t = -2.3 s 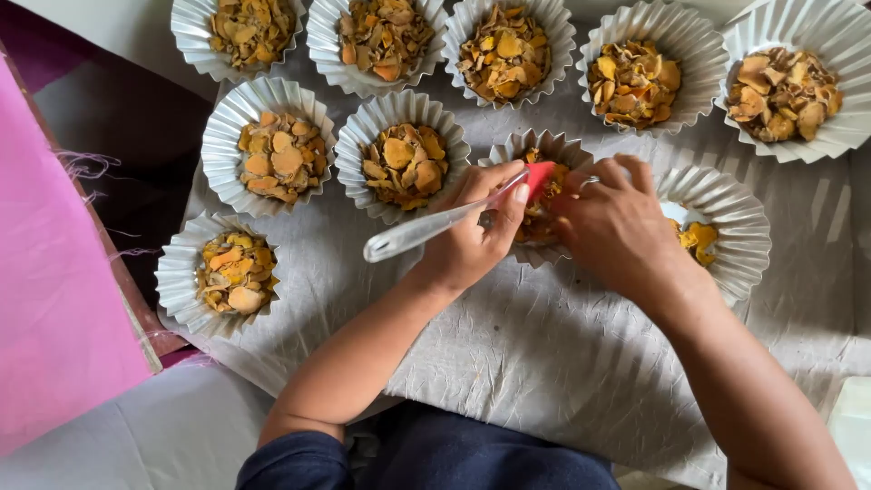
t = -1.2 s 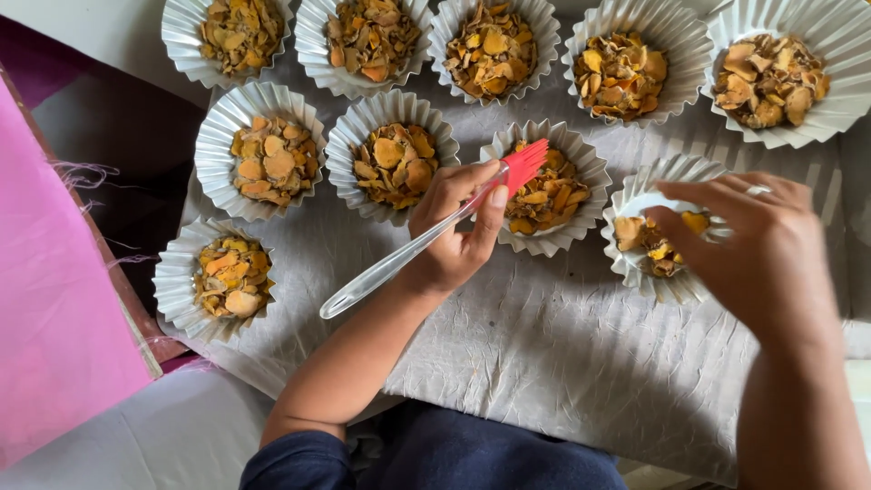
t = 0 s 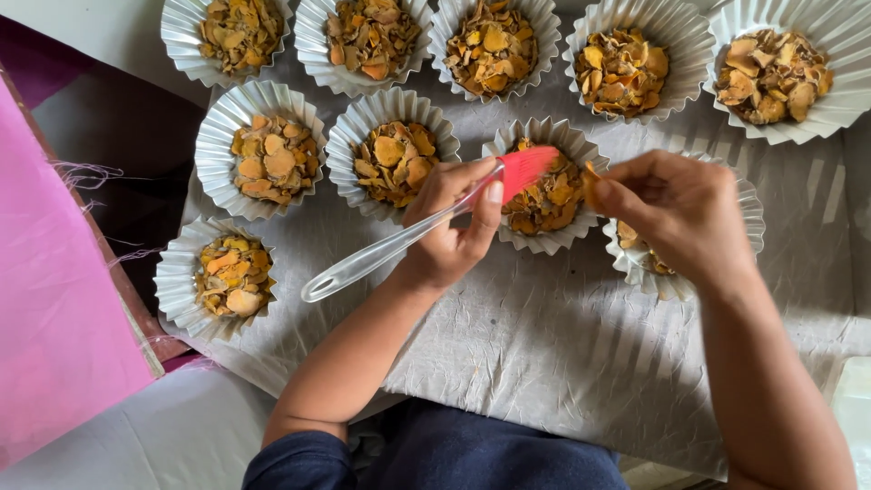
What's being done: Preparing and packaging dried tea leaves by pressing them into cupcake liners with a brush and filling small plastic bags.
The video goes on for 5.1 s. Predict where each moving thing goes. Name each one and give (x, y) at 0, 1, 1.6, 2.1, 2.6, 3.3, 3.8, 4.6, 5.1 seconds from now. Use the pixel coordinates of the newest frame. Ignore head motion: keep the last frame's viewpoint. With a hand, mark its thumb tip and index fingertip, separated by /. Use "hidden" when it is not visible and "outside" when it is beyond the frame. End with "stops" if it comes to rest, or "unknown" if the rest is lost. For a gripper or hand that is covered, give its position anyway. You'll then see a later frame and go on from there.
red silicone brush with clear handle: (438, 220) (433, 221) (446, 229) (432, 217) (430, 215) (438, 232) (436, 222) (427, 218) (418, 216)
left hand: (493, 195)/(490, 166) (495, 183)/(489, 156) (508, 195)/(505, 173) (490, 176)/(492, 157) (493, 177)/(492, 155) (498, 212)/(502, 188) (493, 198)/(488, 168) (490, 182)/(484, 155) (482, 181)/(475, 154)
right hand: (599, 197)/(603, 191) (556, 187)/(560, 186) (683, 224)/(685, 206) (522, 223)/(523, 188) (539, 202)/(540, 196) (576, 174)/(584, 162) (656, 222)/(664, 189) (528, 196)/(537, 176) (552, 198)/(548, 177)

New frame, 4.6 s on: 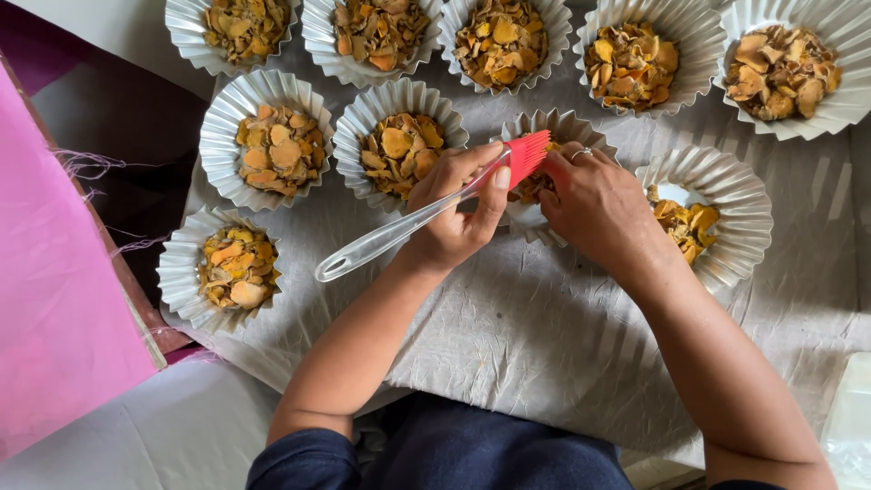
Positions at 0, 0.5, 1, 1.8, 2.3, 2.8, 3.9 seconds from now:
red silicone brush with clear handle: (441, 206) (432, 204) (425, 186) (428, 182) (413, 181) (425, 184) (442, 199)
pinch of dried orange slices: hidden (551, 178) (586, 159) hidden hidden hidden hidden
left hand: (506, 170)/(500, 143) (497, 169)/(492, 141) (497, 170)/(495, 145) (500, 169)/(496, 139) (485, 157)/(479, 129) (494, 170)/(490, 137) (510, 168)/(505, 142)
right hand: (538, 188)/(546, 168) (563, 189)/(559, 168) (602, 158)/(609, 148) (697, 203)/(688, 177) (532, 191)/(555, 161) (562, 177)/(558, 157) (559, 220)/(560, 193)

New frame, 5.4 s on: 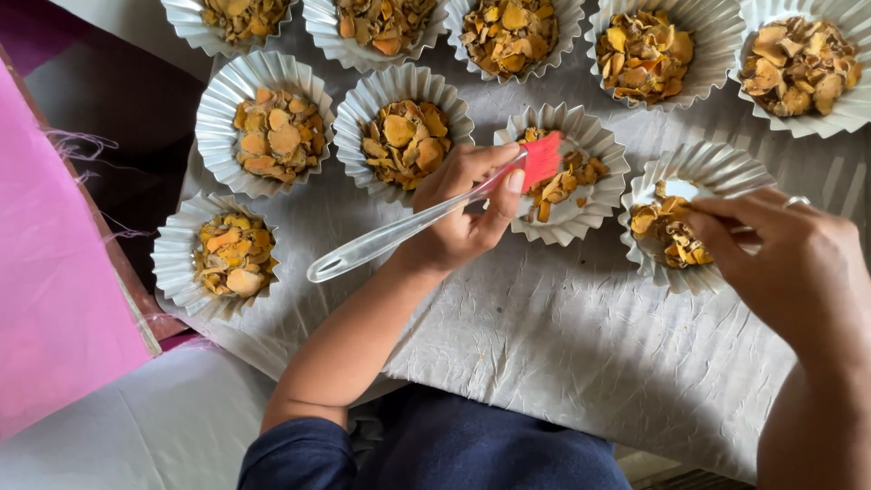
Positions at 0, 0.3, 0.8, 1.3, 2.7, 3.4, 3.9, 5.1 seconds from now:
red silicone brush with clear handle: (442, 210) (444, 200) (443, 202) (438, 202) (442, 187) (435, 180) (451, 204) (483, 194)
pinch of dried orange slices: hidden hidden hidden hidden hidden (543, 186) (585, 149) hidden
left hand: (515, 183)/(513, 154) (509, 172)/(504, 143) (511, 165)/(507, 136) (508, 165)/(503, 136) (500, 157)/(491, 120) (495, 148)/(485, 113) (512, 186)/(509, 156) (556, 194)/(555, 159)
right hand: (694, 220)/(691, 204) (653, 210)/(657, 177) (539, 197)/(543, 177) (559, 181)/(561, 168) (546, 194)/(556, 139) (542, 197)/(548, 179) (580, 175)/(576, 156) (712, 215)/(715, 186)

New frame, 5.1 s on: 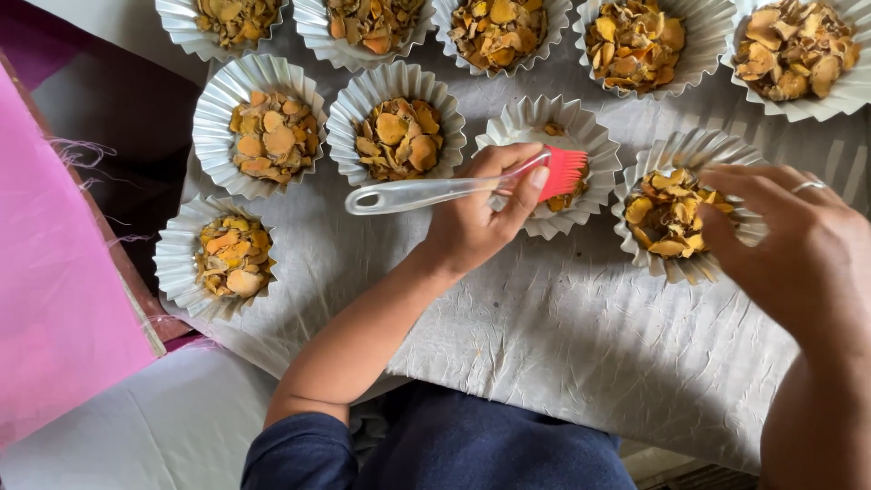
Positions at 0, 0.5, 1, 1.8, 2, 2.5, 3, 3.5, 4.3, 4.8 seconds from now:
red silicone brush with clear handle: (470, 186) (549, 148) (432, 151) (419, 152) (417, 153) (413, 156) (439, 186) (422, 165) (453, 177) (447, 169)
pinch of dried orange slices: hidden hidden hidden hidden hidden (530, 165) (601, 158) (712, 206) hidden hidden
left hand: (541, 184)/(541, 150) (579, 161)/(576, 155) (512, 139)/(512, 116) (493, 132)/(482, 103) (491, 134)/(481, 104) (485, 137)/(477, 105) (516, 183)/(520, 152) (494, 148)/(490, 116) (498, 151)/(485, 97) (489, 152)/(478, 97)
right hand: (703, 203)/(706, 174) (603, 223)/(599, 206) (584, 203)/(581, 174) (520, 190)/(522, 168) (526, 184)/(526, 171) (537, 175)/(536, 159) (603, 169)/(603, 160) (702, 212)/(710, 196) (556, 187)/(556, 181) (525, 183)/(522, 154)

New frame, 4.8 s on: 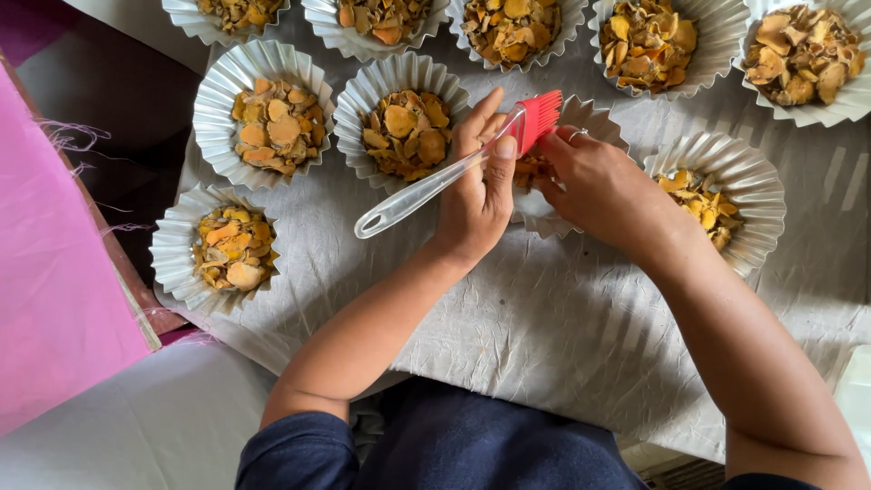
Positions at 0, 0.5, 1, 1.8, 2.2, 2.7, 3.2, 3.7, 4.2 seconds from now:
red silicone brush with clear handle: (463, 165) (444, 170) (439, 169) (437, 167) (438, 166) (468, 192) (457, 180) (474, 186) (457, 173)
pinch of dried orange slices: hidden hidden hidden hidden (530, 174) (590, 148) (688, 183) hidden hidden
left hand: (507, 149)/(496, 93) (484, 152)/(468, 96) (485, 149)/(471, 93) (484, 150)/(469, 95) (486, 150)/(472, 96) (517, 177)/(521, 138) (509, 163)/(516, 128) (516, 162)/(518, 114) (497, 149)/(494, 100)
right hand: (537, 182)/(534, 153) (510, 176)/(526, 150) (525, 177)/(530, 160) (530, 180)/(532, 168) (536, 186)/(541, 176) (586, 146)/(581, 130) (700, 188)/(707, 175) (581, 206)/(578, 185) (536, 178)/(544, 160)

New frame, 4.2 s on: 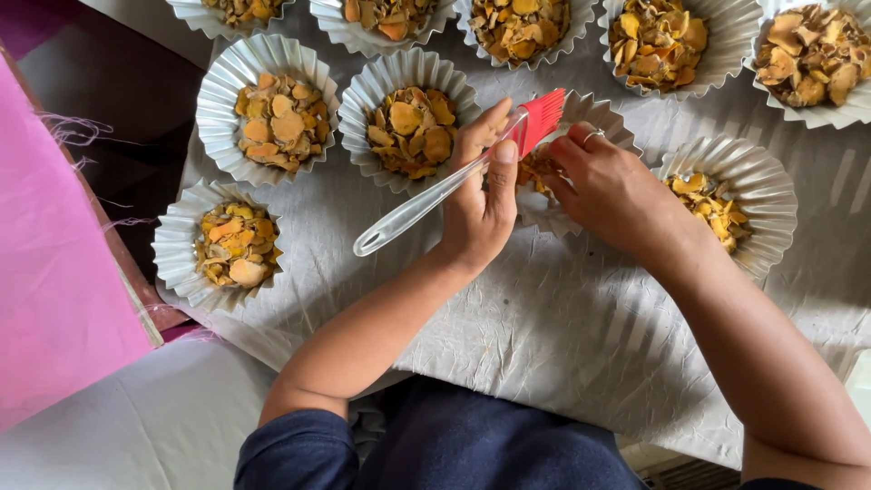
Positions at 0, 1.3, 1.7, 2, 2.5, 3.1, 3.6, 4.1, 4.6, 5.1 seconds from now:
red silicone brush with clear handle: (464, 173) (457, 170) (456, 170) (467, 184) (469, 171) (491, 188) (478, 185) stops
pinch of dried orange slices: hidden (549, 176) (553, 174) (601, 152) (704, 202) hidden hidden hidden hidden hidden
left hand: (505, 149)/(502, 100) (500, 147)/(495, 96) (505, 148)/(502, 100) (512, 172)/(522, 131) (525, 155)/(530, 118) (532, 157)/(542, 110) (517, 154)/(527, 106) (518, 151)/(524, 102) stops
right hand: (542, 178)/(551, 161) (548, 198)/(549, 171) (555, 194)/(558, 174) (597, 166)/(596, 143) (703, 217)/(712, 184) (547, 206)/(571, 193) (566, 166)/(568, 136) (538, 185)/(547, 163) (537, 186)/(547, 180) (556, 181)/(557, 174)

